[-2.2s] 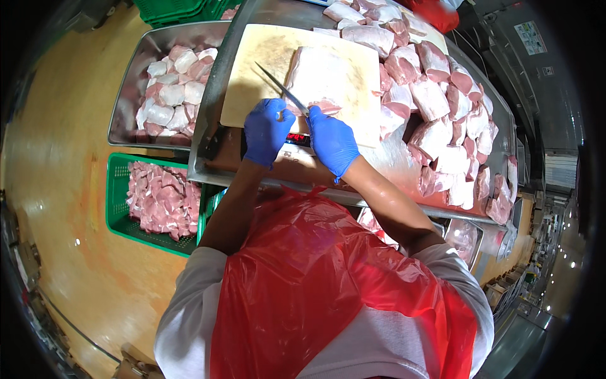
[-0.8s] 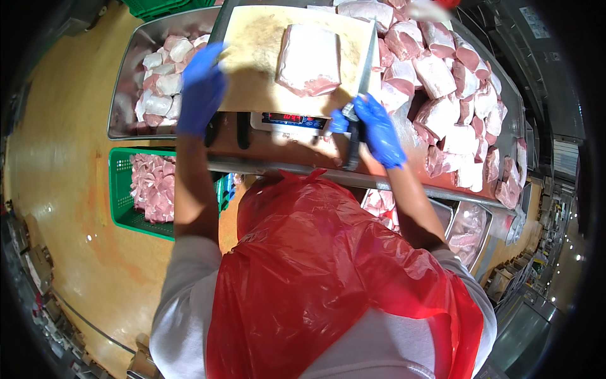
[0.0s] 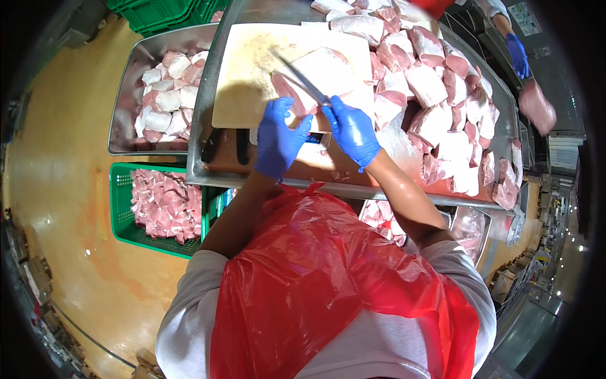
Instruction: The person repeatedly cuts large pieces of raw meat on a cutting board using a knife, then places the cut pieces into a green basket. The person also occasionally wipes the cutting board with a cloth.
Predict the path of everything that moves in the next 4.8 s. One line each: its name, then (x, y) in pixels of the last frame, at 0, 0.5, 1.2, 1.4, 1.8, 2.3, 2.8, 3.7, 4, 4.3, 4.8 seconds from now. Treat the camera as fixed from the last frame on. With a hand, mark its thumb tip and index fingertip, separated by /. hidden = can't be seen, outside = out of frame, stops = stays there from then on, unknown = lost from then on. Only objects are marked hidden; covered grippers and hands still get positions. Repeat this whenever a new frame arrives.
long knife with black handle: (312, 90) (380, 141) (367, 140) (349, 127) (303, 97) (335, 115) (312, 133) (376, 163) (392, 116) (384, 100) (346, 113)
thin pork trimming: hidden hidden hidden hidden hidden hidden (282, 86) (188, 170) hidden hidden hidden
left hand: (306, 116)/(291, 103) (308, 116)/(299, 105) (249, 128)/(243, 133) (174, 163)/(168, 156) (239, 100)/(239, 90) (291, 87)/(289, 82) (275, 92)/(270, 93) (176, 170)/(174, 165) (154, 142)/(148, 128) (258, 91)/(257, 74) (285, 95)/(289, 67)
right hand: (329, 110)/(333, 104) (394, 150)/(397, 145) (385, 156)/(383, 144) (348, 152)/(352, 147) (310, 125)/(316, 118) (338, 148)/(346, 141) (322, 162)/(328, 153) (383, 177)/(387, 174) (385, 125)/(381, 132) (378, 103)/(368, 108) (342, 108)/(334, 114)

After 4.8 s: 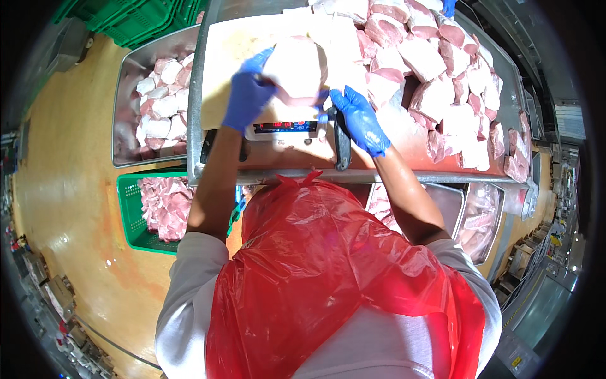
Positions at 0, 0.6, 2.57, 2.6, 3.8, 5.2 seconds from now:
long knife with black handle: (337, 97) (289, 93) (370, 95) (371, 95) (373, 118) (364, 75)
left hand: (271, 87)/(272, 58) (249, 119)/(250, 111) (241, 50)/(242, 42) (244, 50)/(245, 43) (263, 120)/(263, 114) (214, 66)/(216, 56)
right hand: (331, 93)/(325, 100) (313, 116)/(312, 106) (362, 98)/(356, 103) (360, 99)/(354, 103) (389, 127)/(386, 117) (360, 75)/(350, 78)

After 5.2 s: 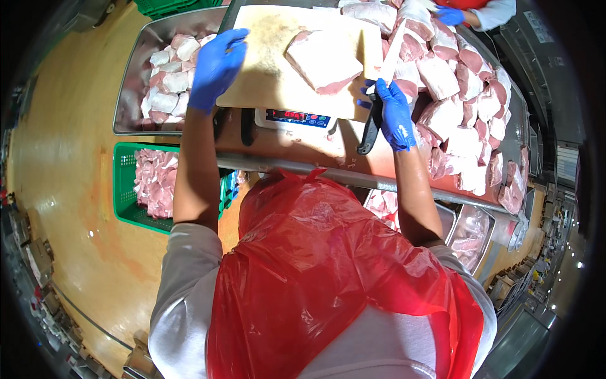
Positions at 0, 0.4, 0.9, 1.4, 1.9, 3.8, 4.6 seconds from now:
long knife with black handle: (383, 81) (377, 87) (383, 57) (300, 79) (321, 89) (347, 78) (420, 195)
left hand: (240, 45)/(243, 35) (301, 37)/(299, 28) (256, 87)/(256, 76) (264, 87)/(267, 79) (287, 75)/(284, 72) (146, 152)/(145, 145) (420, 38)/(414, 2)
right hand: (380, 80)/(370, 81) (370, 86)/(361, 87) (373, 66)/(366, 70) (314, 109)/(319, 103) (332, 121)/(337, 112) (343, 65)/(337, 65) (409, 202)/(404, 198)

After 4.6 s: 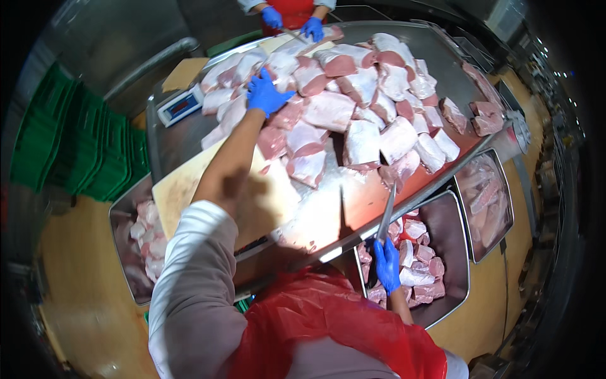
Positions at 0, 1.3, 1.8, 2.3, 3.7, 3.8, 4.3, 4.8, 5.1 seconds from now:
long knife with black handle: (383, 228) (313, 187) (234, 191) (207, 227) (222, 229) (249, 230) (288, 205) (253, 190) (230, 178)
pork chunk with exposed red lean patch: hidden (187, 240) (188, 240) (187, 240) (187, 240) (187, 240) (187, 240) (214, 214) (202, 222)
left hand: (287, 96)/(258, 70) (201, 249)/(176, 229) (200, 238)/(190, 221) (207, 242)/(201, 237) (228, 246)/(220, 244) (222, 247)/(215, 246) (174, 299)/(162, 290) (209, 193)/(203, 186) (209, 230)/(206, 230)
right hand: (376, 243)/(372, 242) (312, 202)/(308, 202) (233, 201)/(237, 204) (226, 240)/(225, 234) (251, 238)/(248, 231) (276, 233)/(267, 224) (288, 221)/(291, 223) (248, 191)/(245, 195) (235, 194)/(240, 188)

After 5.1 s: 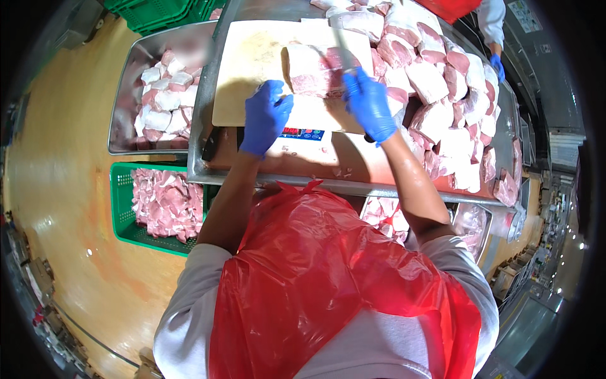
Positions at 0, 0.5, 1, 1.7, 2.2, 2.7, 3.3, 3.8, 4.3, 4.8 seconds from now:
long knife with black handle: (347, 62) (359, 137) (308, 86) (383, 96) (366, 82) (322, 117) (366, 134) (330, 123) (391, 115) (367, 107)
left hand: (287, 92)/(282, 91) (273, 96)/(270, 99) (299, 103)/(299, 99) (232, 81)/(237, 61) (286, 101)/(289, 94) (293, 110)/(291, 106) (272, 112)/(270, 112) (255, 121)/(251, 117) (171, 153)/(164, 137) (298, 103)/(307, 89)
right hand: (343, 77)/(347, 77) (367, 146)/(371, 142) (327, 104)/(330, 97) (378, 100)/(371, 102) (358, 95)/(355, 102) (334, 138)/(340, 134) (378, 141)/(374, 130) (352, 138)/(347, 126) (386, 125)/(383, 129) (362, 121)/(364, 126)

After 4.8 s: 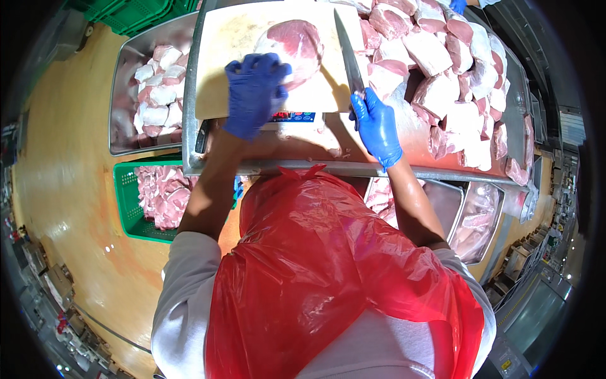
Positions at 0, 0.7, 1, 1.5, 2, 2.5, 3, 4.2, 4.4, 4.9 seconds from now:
long knife with black handle: (356, 83) (310, 110) (335, 104) (295, 103) (265, 81) (383, 91) (319, 52) (426, 185) (430, 191) (427, 172)
pork chunk with exposed red lean patch: (291, 53) (276, 58) (276, 58) (276, 58) (276, 58) (276, 58) (271, 58) hidden hidden hidden
left hand: (280, 87)/(286, 71) (261, 90)/(251, 88) (257, 82)/(242, 75) (250, 90)/(238, 92) (229, 99)/(222, 97) (127, 186)/(120, 184) (241, 61)/(249, 45) (389, 39)/(387, 9) (393, 24)/(387, 1) (399, 10)/(394, 3)
right hand: (351, 99)/(355, 104) (327, 131)/(330, 123) (348, 130)/(351, 121) (316, 127)/(320, 115) (287, 105)/(290, 95) (374, 104)/(373, 113) (313, 46)/(308, 53) (420, 188)/(413, 184) (425, 193)/(418, 189) (421, 175)/(415, 172)

